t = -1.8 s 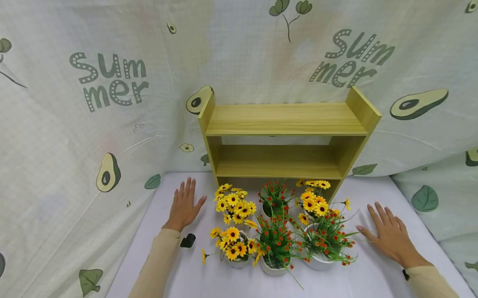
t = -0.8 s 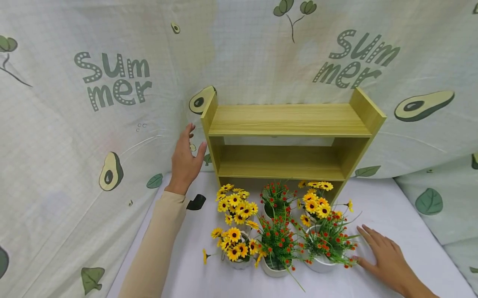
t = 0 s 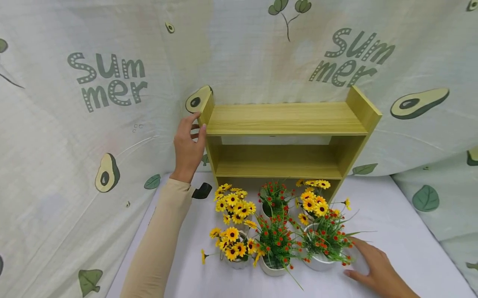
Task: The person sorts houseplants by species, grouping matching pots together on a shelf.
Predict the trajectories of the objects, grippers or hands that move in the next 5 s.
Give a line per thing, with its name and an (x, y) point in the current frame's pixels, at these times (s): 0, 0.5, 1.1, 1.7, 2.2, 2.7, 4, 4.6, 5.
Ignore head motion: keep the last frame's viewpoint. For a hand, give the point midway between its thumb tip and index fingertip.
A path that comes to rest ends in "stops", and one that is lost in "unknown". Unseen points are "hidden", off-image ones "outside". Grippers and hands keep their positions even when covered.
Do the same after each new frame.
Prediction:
red-flowered plant in large ribbed white pot: (323, 244) (323, 244) (323, 244) (323, 243) (325, 245) (327, 255) (329, 230) (331, 180) (334, 142)
right hand: (351, 260) (339, 257) (333, 251) (327, 248) (330, 254) (323, 263) (341, 226) (343, 176) (342, 141)

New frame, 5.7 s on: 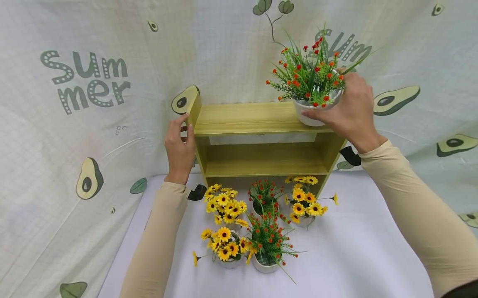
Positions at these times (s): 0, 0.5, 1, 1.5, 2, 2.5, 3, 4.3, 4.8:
right hand: (322, 93) (327, 85) (333, 97) (341, 94) (351, 153) (346, 199) (332, 216) (310, 211) (309, 209)

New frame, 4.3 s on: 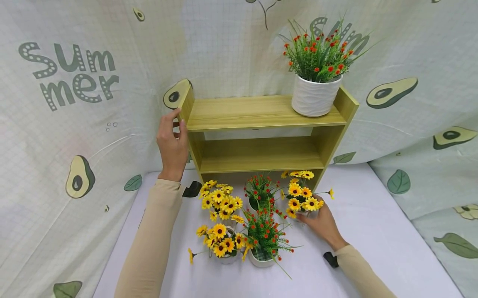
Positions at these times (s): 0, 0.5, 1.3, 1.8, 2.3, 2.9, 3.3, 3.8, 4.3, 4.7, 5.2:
yellow daisies in marbled pot: (301, 197) (301, 197) (307, 201) (315, 199) (315, 183) (304, 161) (296, 151) (293, 147) stops
right hand: (307, 206) (305, 204) (312, 208) (321, 205) (322, 187) (310, 166) (302, 155) (298, 151) (298, 152) (299, 155) (307, 179)

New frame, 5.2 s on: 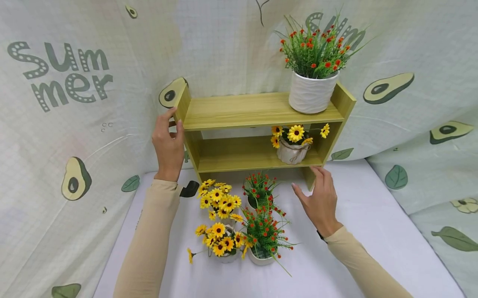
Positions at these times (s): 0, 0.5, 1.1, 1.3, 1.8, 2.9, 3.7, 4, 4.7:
red-flowered plant in cream pot with lettering: (263, 237) (263, 237) (263, 237) (263, 237) (262, 234) (272, 242) (285, 231) (290, 198) (280, 111)
right hand: (305, 177) (291, 227) (270, 256) (267, 256) (265, 248) (277, 253) (291, 238) (299, 208) (287, 126)

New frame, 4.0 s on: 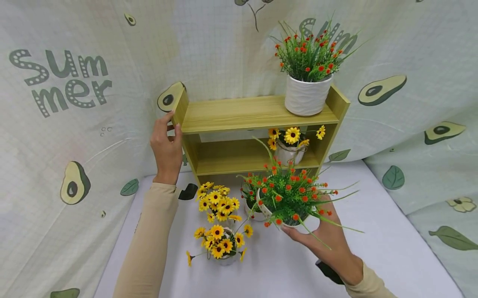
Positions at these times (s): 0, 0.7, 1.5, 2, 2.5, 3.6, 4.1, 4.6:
red-flowered plant in cream pot with lettering: (287, 199) (275, 114) (261, 88) (261, 85) stops
right hand: (296, 208) (282, 128) (269, 98) (267, 95) (271, 104) (283, 201) (271, 207) (263, 203)

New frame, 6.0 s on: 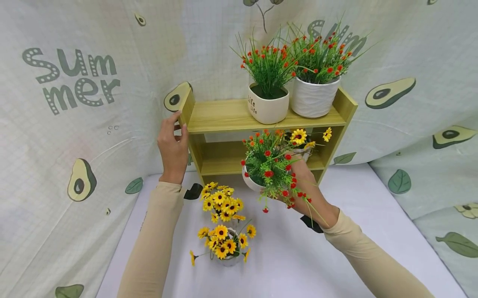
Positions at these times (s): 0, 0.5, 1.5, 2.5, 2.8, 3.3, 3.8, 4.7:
red-flowered plant in small smooth white pot: (255, 161) (236, 122) (210, 88) (215, 89) stops

